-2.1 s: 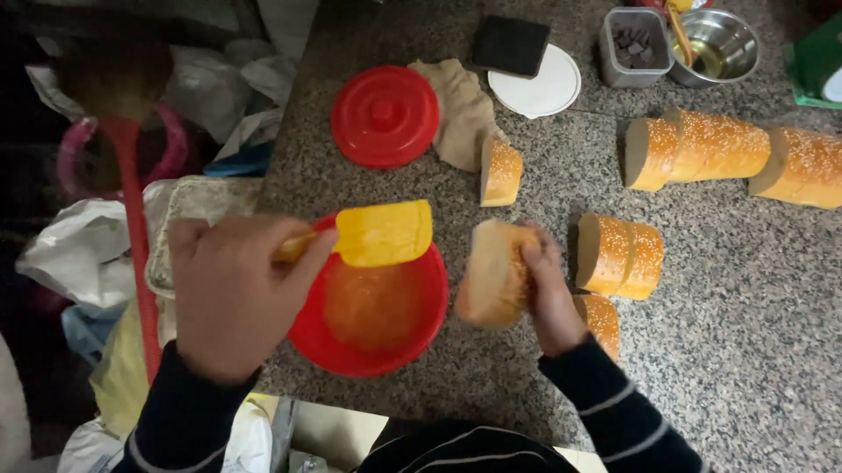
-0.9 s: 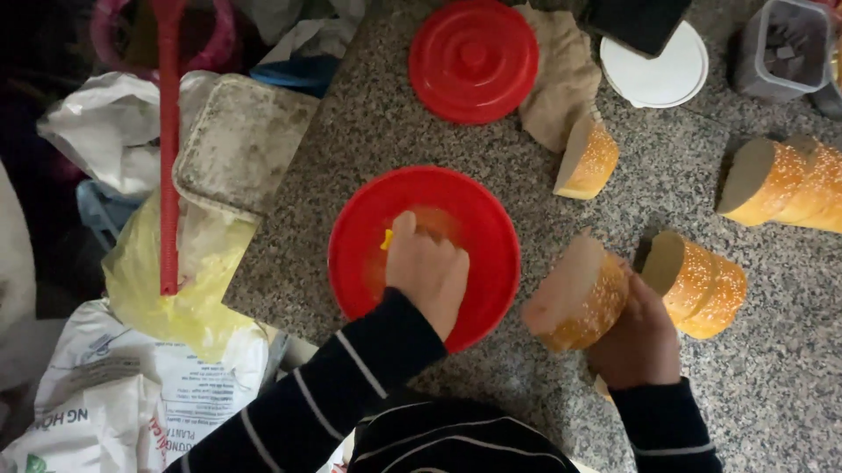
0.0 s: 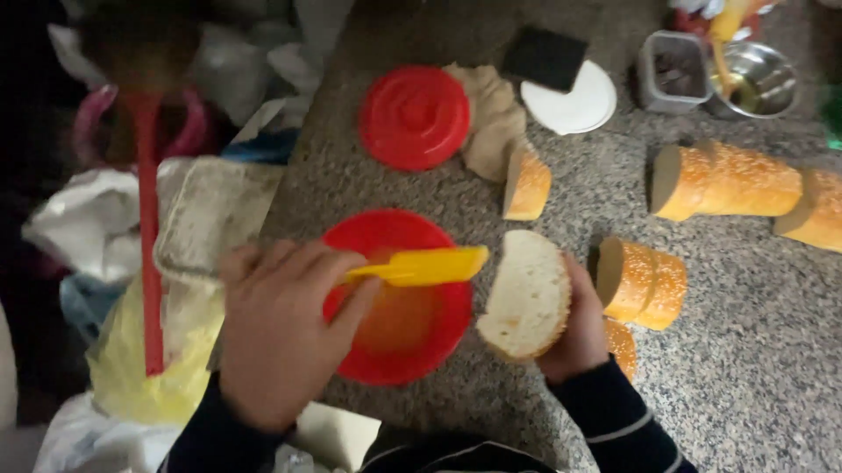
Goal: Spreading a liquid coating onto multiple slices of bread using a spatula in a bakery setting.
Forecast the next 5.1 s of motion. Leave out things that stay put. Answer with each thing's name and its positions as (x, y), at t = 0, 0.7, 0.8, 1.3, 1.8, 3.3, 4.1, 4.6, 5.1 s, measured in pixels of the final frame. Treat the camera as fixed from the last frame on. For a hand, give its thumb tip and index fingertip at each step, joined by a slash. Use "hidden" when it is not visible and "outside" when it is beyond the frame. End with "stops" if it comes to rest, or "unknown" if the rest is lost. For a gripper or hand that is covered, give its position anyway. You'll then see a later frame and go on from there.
yellow spatula: (408, 268) (448, 285) (450, 291) (435, 258) (392, 249) (414, 278) (489, 316) (489, 305) (440, 284)
sesame bread slice: (525, 297) (530, 301) (520, 319) (530, 324) (537, 321) (525, 284) (503, 351) (523, 321) (558, 308)
left hand: (375, 280)/(361, 279) (412, 291)/(395, 283) (416, 286)/(395, 288) (410, 261)/(379, 281) (371, 250)/(341, 269) (378, 293)/(365, 280) (464, 286)/(423, 283) (464, 297)/(420, 311) (424, 289)/(390, 301)
right hand: (568, 254)/(522, 245) (573, 254)/(510, 245) (567, 258)/(504, 249) (574, 262)/(505, 253) (579, 270)/(512, 259) (574, 253)/(523, 239) (499, 281)/(462, 277) (551, 259)/(500, 272) (601, 260)/(546, 248)

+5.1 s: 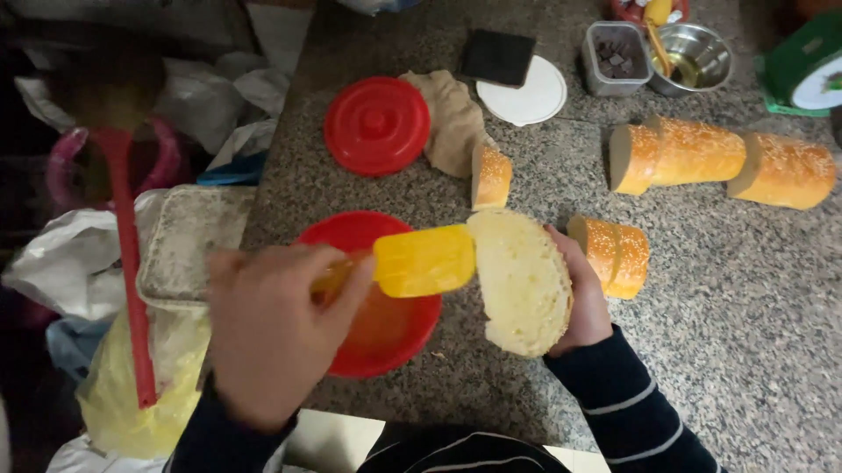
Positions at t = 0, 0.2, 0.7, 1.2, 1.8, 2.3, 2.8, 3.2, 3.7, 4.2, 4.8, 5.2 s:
yellow spatula: (397, 265) (464, 336) (423, 330) (431, 336) (422, 314) (346, 289) (278, 267) (273, 310) (274, 244) (305, 322) (368, 312) (367, 276)
sesame bread slice: (521, 282) (552, 280) (636, 346) (618, 347) stops
sesame bread slice: (633, 159) (633, 159) (633, 159) (633, 159) (633, 159) (621, 139) (588, 137) (491, 220) (488, 334) (486, 307) (494, 305) (476, 292)
left hand: (380, 270)/(352, 287) (432, 323)/(405, 338) (398, 327)/(373, 332) (415, 330)/(394, 343) (399, 308)/(387, 313) unknown
right hand: (552, 231)/(504, 227) (590, 238)/(536, 228) (662, 317)/(661, 309) (639, 316)/(641, 311) (683, 223)/(705, 221) (611, 155)/(644, 155) (563, 137)/(617, 109) (521, 184)/(481, 191) (503, 276)/(458, 287) (507, 262)/(465, 274) (517, 263)/(475, 266) (506, 244)/(464, 241)

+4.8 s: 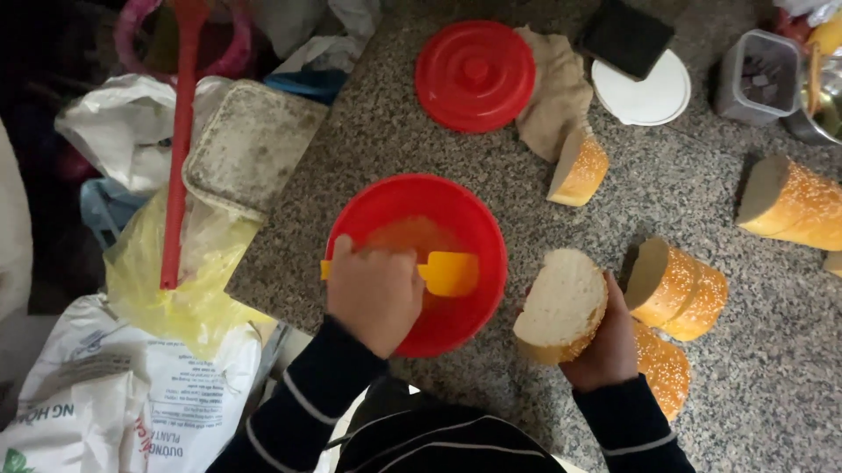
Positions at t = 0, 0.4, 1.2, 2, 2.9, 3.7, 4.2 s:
yellow spatula: (434, 273) (486, 241) (523, 280) (514, 275) (367, 261) (435, 276) (548, 274)
sesame bread slice: (562, 306) (562, 289) (576, 315) (593, 318) (572, 310) (567, 300) (567, 268)
left hand: (420, 266)/(405, 287) (441, 245)/(430, 242) (495, 261)/(459, 278) (483, 265)/(453, 277) (433, 274)/(418, 307) (413, 272)/(401, 274) (502, 285)/(503, 273)
right hand: (606, 271)/(550, 259) (615, 249)/(559, 231) (638, 262)/(579, 250) (657, 265)/(572, 249) (617, 278)/(572, 261) (621, 266)/(570, 254) (621, 238)/(559, 224)

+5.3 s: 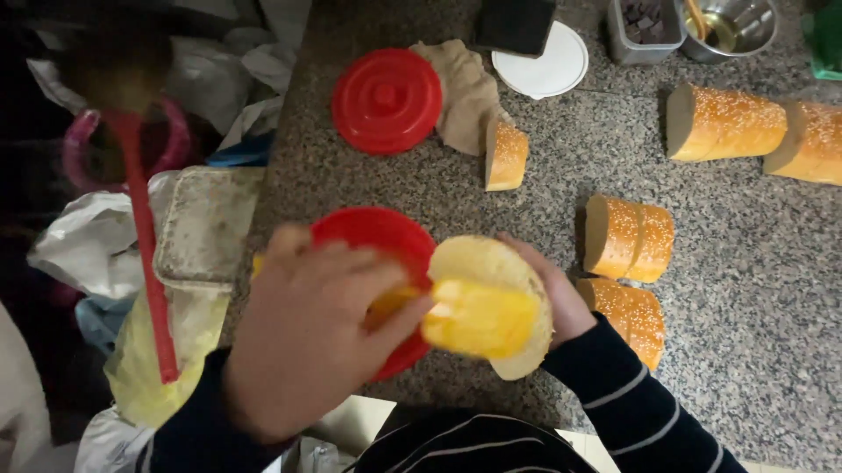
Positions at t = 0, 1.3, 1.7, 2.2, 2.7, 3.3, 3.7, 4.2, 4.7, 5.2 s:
yellow spatula: (450, 313) (358, 291) (314, 295) (383, 299) (367, 269) (382, 287) (381, 260) (374, 266) (362, 292) (319, 301)
sesame bread slice: (495, 302) (485, 266) (499, 279) (497, 301) (497, 277) (506, 263) (501, 289) (519, 283) (515, 289) (512, 289)
left hand: (423, 285)/(397, 287) (343, 288)/(326, 308) (369, 300)/(370, 314) (361, 313)/(364, 320) (336, 287)/(329, 277) (345, 289)/(320, 296) (355, 260)/(341, 267) (356, 268)/(337, 283) (339, 286)/(340, 312) (380, 297)/(379, 332)
right hand: (505, 247)/(478, 248) (462, 294)/(502, 230) (510, 281)/(523, 222) (516, 253)/(487, 261) (527, 230)/(486, 234) (546, 220)/(487, 221) (536, 229)/(483, 228) (545, 234)/(495, 229) (547, 245)/(508, 249) (537, 252)/(498, 250)

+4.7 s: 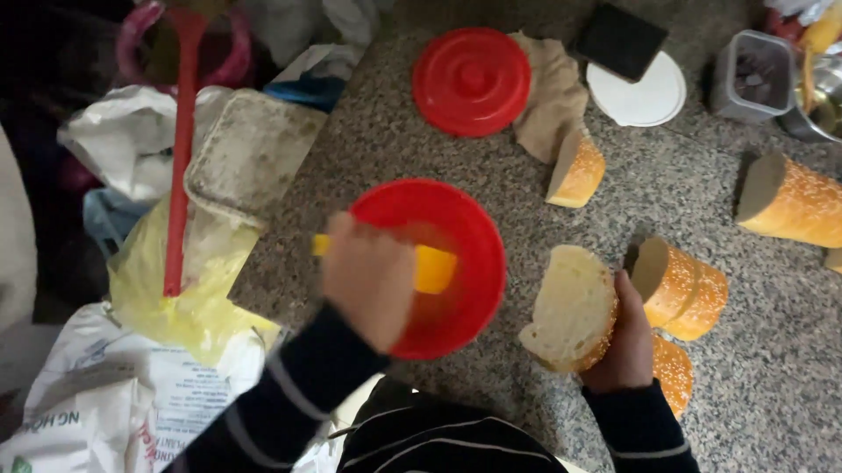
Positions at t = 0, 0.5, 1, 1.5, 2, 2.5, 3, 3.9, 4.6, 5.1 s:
yellow spatula: (424, 267) (372, 263) (434, 274) (544, 291) (561, 277) (616, 324) (481, 319) (475, 296) hidden hidden
sesame bread slice: (571, 307) (561, 305) (566, 298) (582, 269) (552, 336) (562, 344) (631, 307) (748, 323) (734, 320) (734, 320)
sesame bread slice: (764, 194) (764, 194) (764, 194) (764, 194) (764, 194) (764, 194) (764, 194) (764, 194) (772, 188) (743, 169)
left hand: (402, 254)/(397, 280) (433, 277)/(424, 311) (409, 262)/(398, 281) (499, 317)/(500, 290) (545, 248)/(499, 233) (600, 287)/(541, 279) (466, 310)/(427, 318) (457, 284)/(441, 285) unknown
right hand: (622, 274)/(572, 266) (606, 277)/(556, 263) (618, 273)/(565, 258) (617, 243)/(564, 225) (550, 253)/(510, 257) (568, 276)/(537, 259) (654, 254)/(580, 249) (763, 293)/(749, 285) (781, 197)/(800, 202) (725, 163)/(793, 165)

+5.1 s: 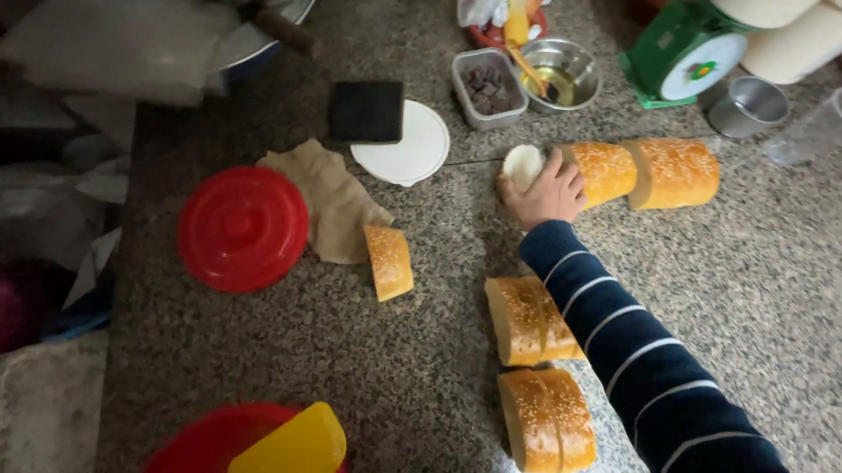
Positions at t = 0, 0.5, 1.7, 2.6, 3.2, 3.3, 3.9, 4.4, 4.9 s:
sesame bread slice: (526, 171) (490, 189) (429, 464) (416, 462) outside outside (438, 462) (431, 461) (434, 456)
right hand: (505, 182)/(554, 158) (479, 183)/(522, 154) (435, 413)/(396, 411) (451, 403)/(388, 392) (418, 434)/(350, 446) (419, 436)/(352, 446) (450, 416)/(409, 413) (443, 413)/(399, 416) (442, 413)/(399, 415)

